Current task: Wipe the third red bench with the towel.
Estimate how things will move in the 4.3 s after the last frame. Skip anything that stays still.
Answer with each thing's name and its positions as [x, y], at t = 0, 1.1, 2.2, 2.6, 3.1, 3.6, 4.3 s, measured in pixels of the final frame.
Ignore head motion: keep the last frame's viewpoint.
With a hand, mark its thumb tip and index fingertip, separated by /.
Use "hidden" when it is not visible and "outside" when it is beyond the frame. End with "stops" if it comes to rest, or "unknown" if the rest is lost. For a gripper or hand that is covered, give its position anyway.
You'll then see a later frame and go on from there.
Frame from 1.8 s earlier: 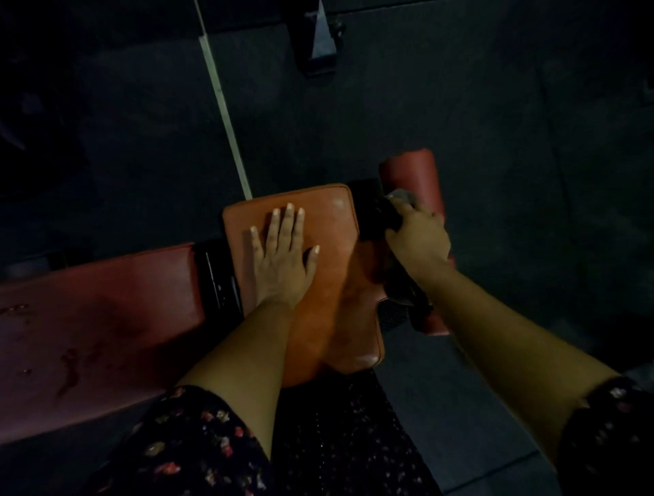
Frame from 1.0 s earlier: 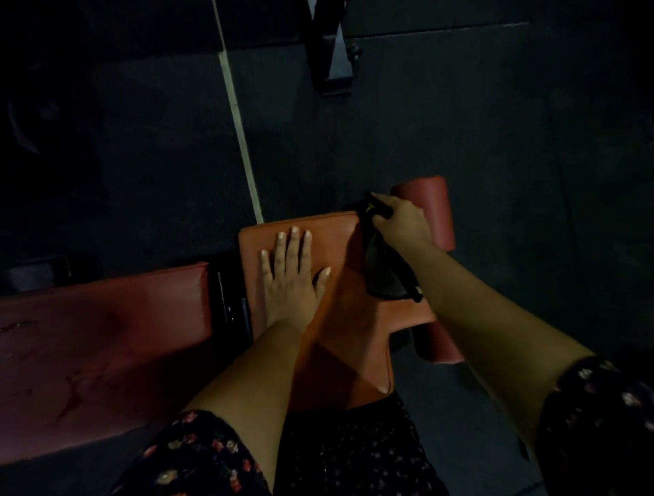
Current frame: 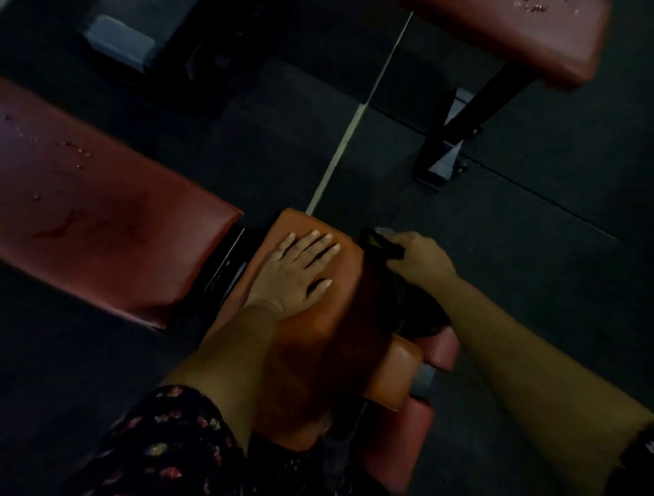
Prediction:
dark grey towel: [404, 281] [365, 242] [291, 217] [275, 239] [230, 285] [204, 317] [230, 301]
left hand: [327, 277]/[333, 243] [287, 316]/[260, 289] [259, 344]/[221, 339] [275, 363]/[227, 346] [260, 382]/[205, 379] [263, 385]/[194, 398] [266, 390]/[196, 393]
right hand: [384, 255]/[372, 222] [351, 227]/[331, 204] [262, 224]/[245, 213] [237, 264]/[223, 256] [212, 312]/[180, 318] [167, 367]/[154, 377] [204, 331]/[176, 337]

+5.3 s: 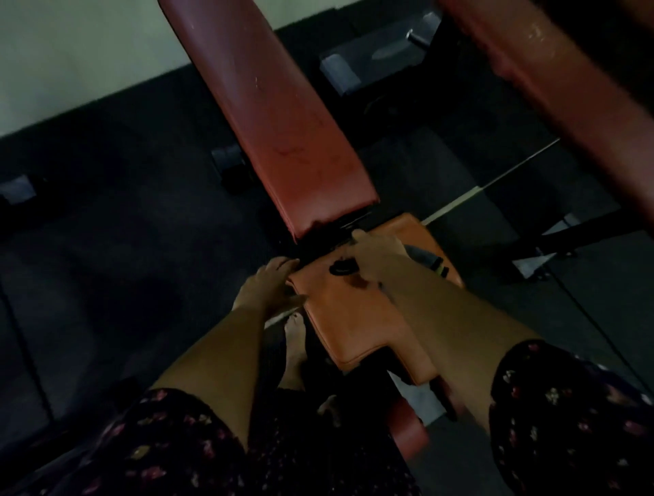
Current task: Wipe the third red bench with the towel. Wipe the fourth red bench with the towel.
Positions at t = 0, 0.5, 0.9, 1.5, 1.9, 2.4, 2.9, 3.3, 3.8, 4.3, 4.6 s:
dark grey towel: [399, 262] [428, 263] [422, 242] [266, 170] [72, 82] outside outside outside outside outside outside
left hand: [307, 297]/[296, 258] [319, 286]/[318, 233] [321, 260]/[318, 196] [141, 153]/[155, 90] outside outside outside outside outside outside outside
right hand: [361, 261]/[346, 252] [390, 268]/[392, 249] [390, 253]/[407, 219] [209, 150]/[233, 104] [31, 64]/[50, 32] outside outside outside outside outside outside

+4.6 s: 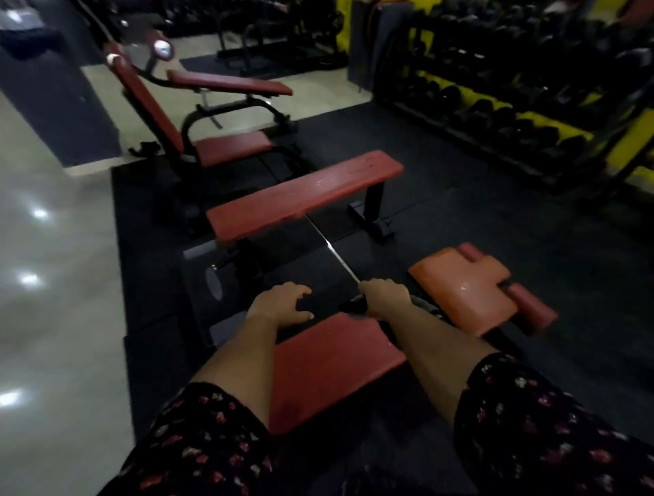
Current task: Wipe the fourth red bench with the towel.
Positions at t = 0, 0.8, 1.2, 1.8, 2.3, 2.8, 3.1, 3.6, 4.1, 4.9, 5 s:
dark grey towel: [380, 305] [424, 313] [416, 363] [432, 319] [415, 305] [423, 310] [439, 336] [404, 293] [435, 343] [420, 335] [429, 352]
left hand: [312, 315]/[309, 289] [363, 306]/[365, 284] [361, 319]/[364, 297] [382, 311]/[385, 294] [384, 311]/[384, 292] [374, 308]/[383, 296] [370, 311]/[380, 302] [370, 313]/[380, 305] [371, 316]/[374, 305] [360, 326]/[368, 314] [359, 329]/[367, 316]
right hand: [362, 304]/[364, 295] [418, 310]/[421, 299] [403, 343]/[424, 332] [423, 321]/[433, 302] [407, 304]/[411, 286] [420, 317]/[411, 297] [433, 347]/[430, 322] [400, 295]/[391, 283] [426, 350]/[424, 326] [416, 353]/[408, 327] [423, 370]/[416, 341]

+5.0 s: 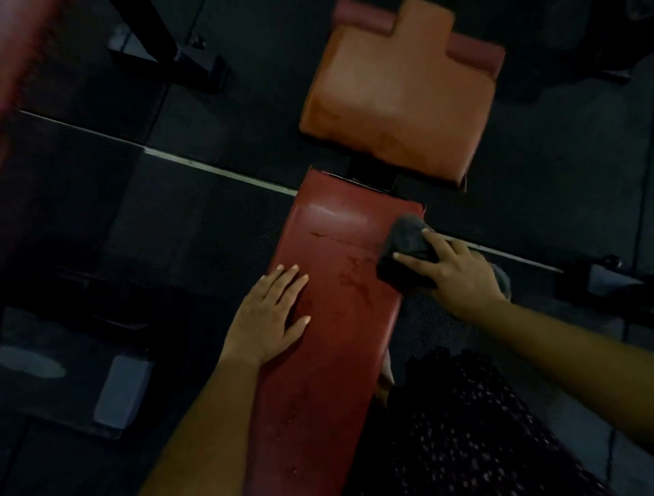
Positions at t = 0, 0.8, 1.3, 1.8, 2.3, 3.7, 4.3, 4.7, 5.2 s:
dark grey towel: [429, 261] [314, 234] [417, 283] [330, 264] [343, 276] [329, 305] [399, 359] [295, 312] [359, 346]
left hand: [307, 313]/[300, 274] [302, 349]/[287, 306] [302, 351]/[286, 308] [299, 358]/[283, 316] [300, 365]/[283, 323] [279, 390]/[267, 344] [273, 414]/[251, 365] [268, 414]/[249, 369] [263, 411]/[247, 369]
right hand: [434, 292]/[401, 257] [296, 246]/[272, 230] [415, 308]/[385, 273] [317, 272]/[293, 248] [342, 296]/[310, 277] [335, 327]/[300, 308] [394, 393]/[363, 352] [283, 329]/[252, 306] [365, 370]/[326, 345]

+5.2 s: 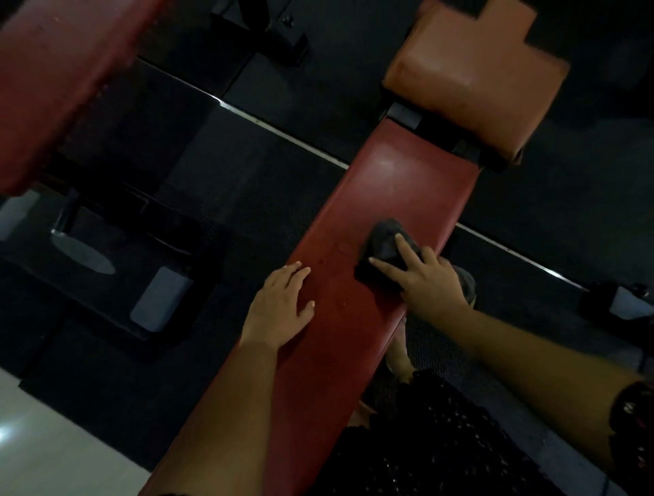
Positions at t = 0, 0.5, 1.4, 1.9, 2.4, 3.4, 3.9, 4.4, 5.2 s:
dark grey towel: [406, 265] [409, 305] [397, 292] [413, 334] [316, 263] [308, 272] [362, 316] [322, 305] [374, 366]
left hand: [313, 299]/[304, 263] [312, 332]/[294, 289] [302, 361]/[284, 320] [300, 367]/[269, 335] [297, 368]/[264, 339] [291, 374]/[258, 359] [296, 380]/[262, 370] [298, 392]/[267, 386] [290, 457]/[259, 479]
right hand: [406, 290]/[377, 257] [401, 335]/[379, 292] [402, 320]/[368, 290] [409, 383]/[375, 326] [304, 279]/[276, 262] [303, 287]/[268, 281] [376, 335]/[344, 345] [340, 314]/[310, 338] [404, 379]/[378, 409]

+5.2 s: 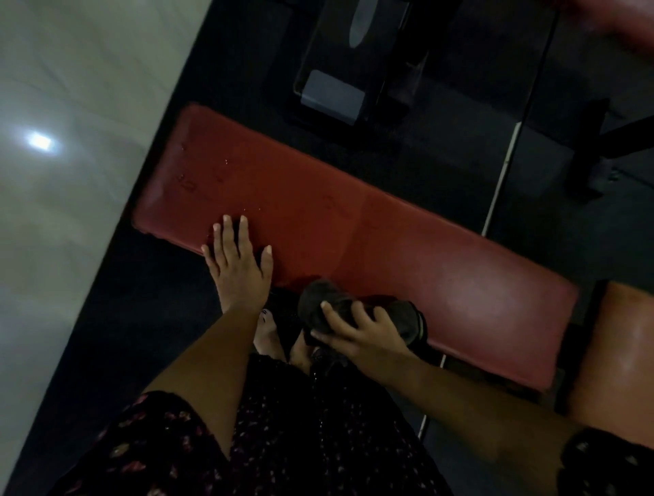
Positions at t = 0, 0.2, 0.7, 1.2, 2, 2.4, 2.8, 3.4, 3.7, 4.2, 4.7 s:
dark grey towel: [355, 315] [363, 281] [383, 217] [343, 285] [313, 302] [343, 208] [327, 206] [321, 184] [321, 176] [233, 235] [300, 140]
left hand: [266, 247]/[239, 220] [265, 246]/[237, 221] [263, 242]/[218, 224] [249, 249]/[211, 221] [227, 244]/[187, 219] [232, 239]/[185, 218] [226, 243]/[191, 223] [197, 236]/[165, 221] [248, 247]/[204, 241] [319, 278]/[293, 252] [291, 276]/[248, 247]
right hand: [347, 345]/[318, 325] [357, 299]/[327, 280] [370, 258]/[341, 226] [329, 315]/[297, 293] [308, 336]/[278, 318] [339, 226]/[304, 193] [317, 224]/[284, 192] [321, 198]/[282, 172] [314, 184]/[286, 146] [235, 265]/[211, 284] [316, 152]/[270, 157]

